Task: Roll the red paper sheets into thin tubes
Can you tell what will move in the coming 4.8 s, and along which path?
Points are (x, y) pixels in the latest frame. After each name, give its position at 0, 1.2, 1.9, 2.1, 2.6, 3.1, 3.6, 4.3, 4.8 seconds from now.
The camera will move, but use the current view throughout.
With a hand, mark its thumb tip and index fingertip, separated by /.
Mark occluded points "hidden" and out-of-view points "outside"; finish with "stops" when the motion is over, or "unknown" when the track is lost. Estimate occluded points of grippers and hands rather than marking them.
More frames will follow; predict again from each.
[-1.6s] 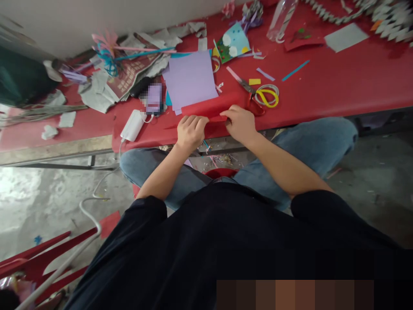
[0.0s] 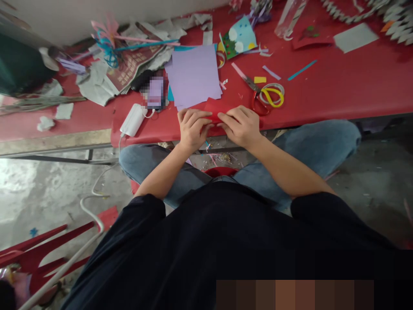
right hand: (221, 125)/(216, 116) (220, 126)/(218, 123) (220, 126)/(216, 125) stops

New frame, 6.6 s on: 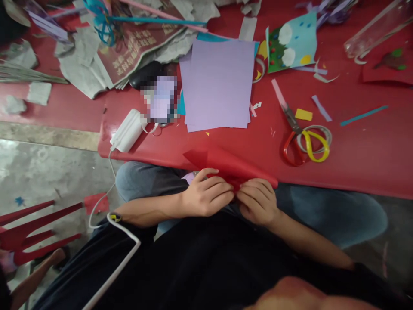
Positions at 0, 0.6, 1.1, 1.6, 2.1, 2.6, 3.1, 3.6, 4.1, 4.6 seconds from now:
red paper sheet: (230, 168) (224, 173) (226, 182) (233, 189) (241, 203) (280, 227) (273, 161) (250, 183) (252, 182) (260, 160)
left hand: (228, 193)/(229, 196) (195, 143)/(181, 133) (177, 117)/(158, 100) (227, 204)/(225, 188) (241, 206)/(234, 205) (284, 222)/(269, 208) (248, 169)/(253, 169) (233, 168)/(249, 168) (236, 172)/(251, 166) (235, 166)/(239, 166)
right hand: (240, 197)/(235, 196) (240, 196)/(237, 195) (247, 201)/(244, 200) (239, 203)/(236, 203) (246, 208)/(242, 208) (300, 225)/(287, 223) (272, 180)/(260, 175) (262, 176)/(253, 166) (258, 179)/(254, 172) (257, 174)/(246, 170)

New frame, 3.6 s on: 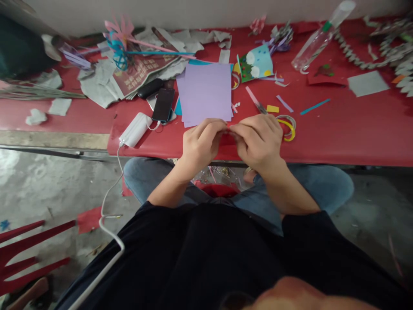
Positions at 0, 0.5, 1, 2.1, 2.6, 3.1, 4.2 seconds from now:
red paper sheet: (229, 140) (231, 141) (235, 126) (229, 136) (231, 133) stops

